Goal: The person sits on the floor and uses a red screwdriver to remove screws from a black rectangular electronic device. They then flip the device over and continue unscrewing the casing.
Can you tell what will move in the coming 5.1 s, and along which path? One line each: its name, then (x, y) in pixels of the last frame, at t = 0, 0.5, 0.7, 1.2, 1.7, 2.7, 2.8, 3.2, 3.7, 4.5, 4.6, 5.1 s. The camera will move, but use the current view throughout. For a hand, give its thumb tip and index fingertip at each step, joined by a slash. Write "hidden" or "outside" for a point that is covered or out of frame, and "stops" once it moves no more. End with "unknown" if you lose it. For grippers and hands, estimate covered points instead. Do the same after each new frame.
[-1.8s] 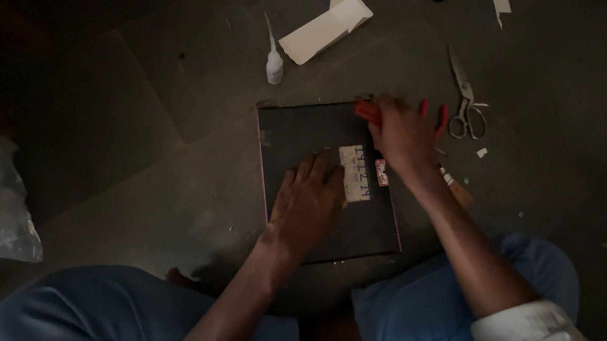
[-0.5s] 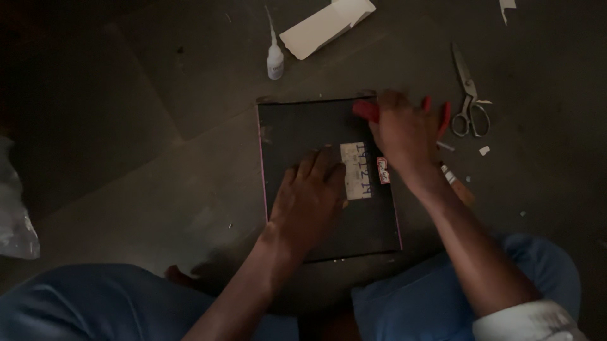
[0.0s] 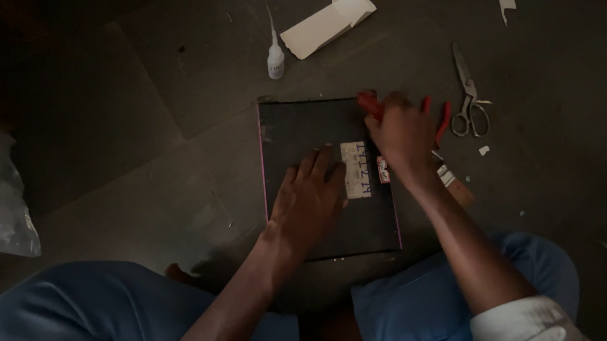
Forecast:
red-handled screwdriver: (376, 110) (381, 109) (385, 110) (451, 81) (461, 71) (428, 79) (426, 80) (418, 67) (415, 71) (419, 75) (419, 68) (418, 63)
left hand: (345, 201)/(341, 165) (344, 201)/(341, 165) (344, 201)/(341, 167) (345, 201)/(344, 165) (356, 235)/(362, 166) stops
right hand: (370, 120)/(387, 114) (372, 114)/(387, 107) (371, 114)/(390, 104) (434, 88)/(456, 65) (449, 70)/(505, 35) (426, 79)/(448, 45) (417, 87)/(436, 52) (414, 60)/(427, 17) (403, 63)/(421, 25) (403, 68)/(425, 20) (412, 67)/(425, 8) (416, 69)/(431, 9)

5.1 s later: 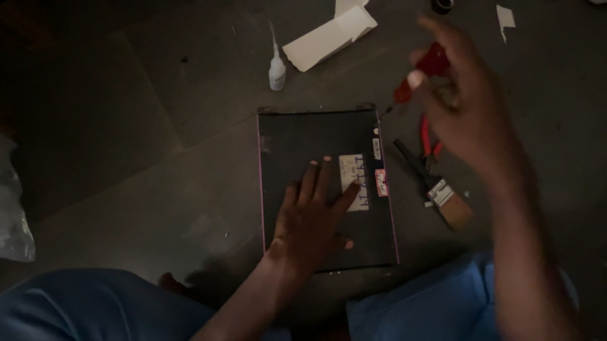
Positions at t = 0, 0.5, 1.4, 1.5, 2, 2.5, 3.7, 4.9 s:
red-handled screwdriver: (414, 81) (419, 82) (424, 86) (422, 85) (415, 82) (429, 101) (329, 129) (327, 126)
left hand: (350, 248)/(357, 182) (349, 246)/(358, 181) (347, 243)/(355, 183) (346, 243)/(354, 182) (348, 242)/(355, 182) (348, 188)/(328, 164) (315, 161)/(323, 153) (312, 160)/(317, 150)
right hand: (412, 87)/(426, 31) (406, 77)/(440, 36) (405, 79)/(456, 30) (398, 87)/(435, 30) (396, 82)/(428, 44) (425, 80)/(442, 71) (383, 178)/(385, 188) (381, 168)/(390, 180)

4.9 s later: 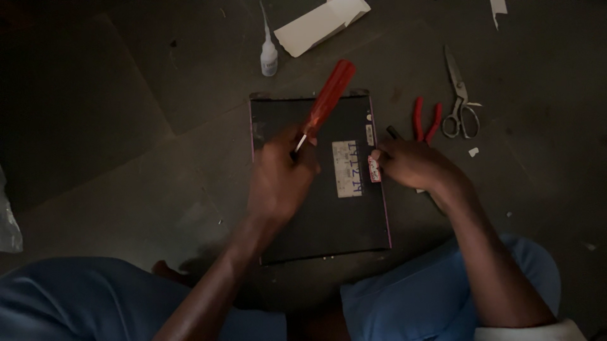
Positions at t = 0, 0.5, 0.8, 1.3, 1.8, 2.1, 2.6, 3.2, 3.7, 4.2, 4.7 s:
red-handled screwdriver: (321, 110) (277, 100) (269, 106) (252, 105) (219, 110) (232, 120) (265, 122) (285, 134) stops
left hand: (306, 144)/(311, 134) (281, 128)/(274, 119) (274, 125)/(262, 128) (260, 123)/(249, 134) (233, 117)/(243, 140) (244, 124)/(249, 145) (277, 129)/(275, 149) (295, 145)/(285, 147) (298, 147)/(282, 143) (298, 148)/(283, 148) (299, 147)/(285, 154)
right hand: (374, 153)/(383, 166) (374, 152)/(378, 166) (376, 154)/(375, 163) (360, 150)/(381, 177) (355, 136)/(373, 154) (353, 154)/(364, 176) (352, 169)/(366, 165) (357, 184)/(375, 194) (353, 179)/(376, 192) (354, 181)/(378, 198) (355, 181)/(377, 192)

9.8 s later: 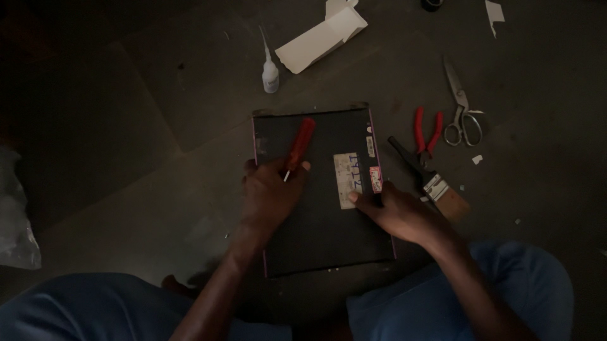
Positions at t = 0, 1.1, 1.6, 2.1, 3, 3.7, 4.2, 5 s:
red-handled screwdriver: (297, 152) (298, 155) (299, 156) (276, 145) (239, 129) (226, 118) (342, 58) (578, 182)
black rectangular device with stickers: (322, 190) (322, 191) (316, 188) (306, 188) (309, 170) (577, 163) outside outside
left hand: (306, 167)/(296, 179) (306, 169)/(295, 167) (308, 164)/(291, 164) (287, 165)/(280, 147) (254, 143)/(247, 142) (241, 129)/(234, 123) (394, 101)/(384, 89) (575, 172)/(554, 176)
right hand: (357, 197)/(379, 205) (354, 185)/(374, 201) (354, 185)/(377, 205) (354, 182)/(371, 196) (375, 157)/(363, 173) outside outside outside

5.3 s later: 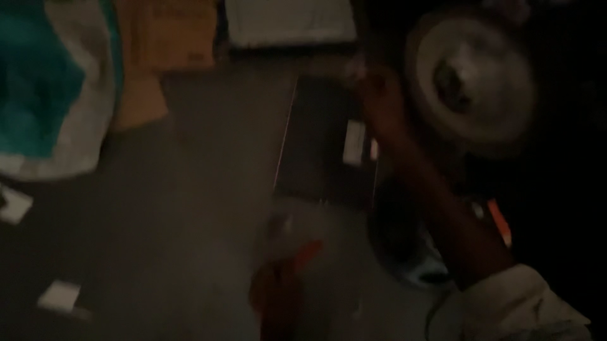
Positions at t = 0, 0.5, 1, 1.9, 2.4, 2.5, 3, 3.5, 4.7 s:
red-handled screwdriver: (300, 260) (299, 268) (299, 266) outside outside outside outside outside outside
dusty grey metal device with vents: hidden hidden outside (324, 297) outside outside outside outside outside
left hand: (291, 269)/(287, 273) (295, 259)/(290, 256) (295, 264)/(289, 258) (250, 298)/(249, 281) outside outside outside outside outside
right hand: (355, 57)/(360, 57) outside outside outside outside outside outside outside outside

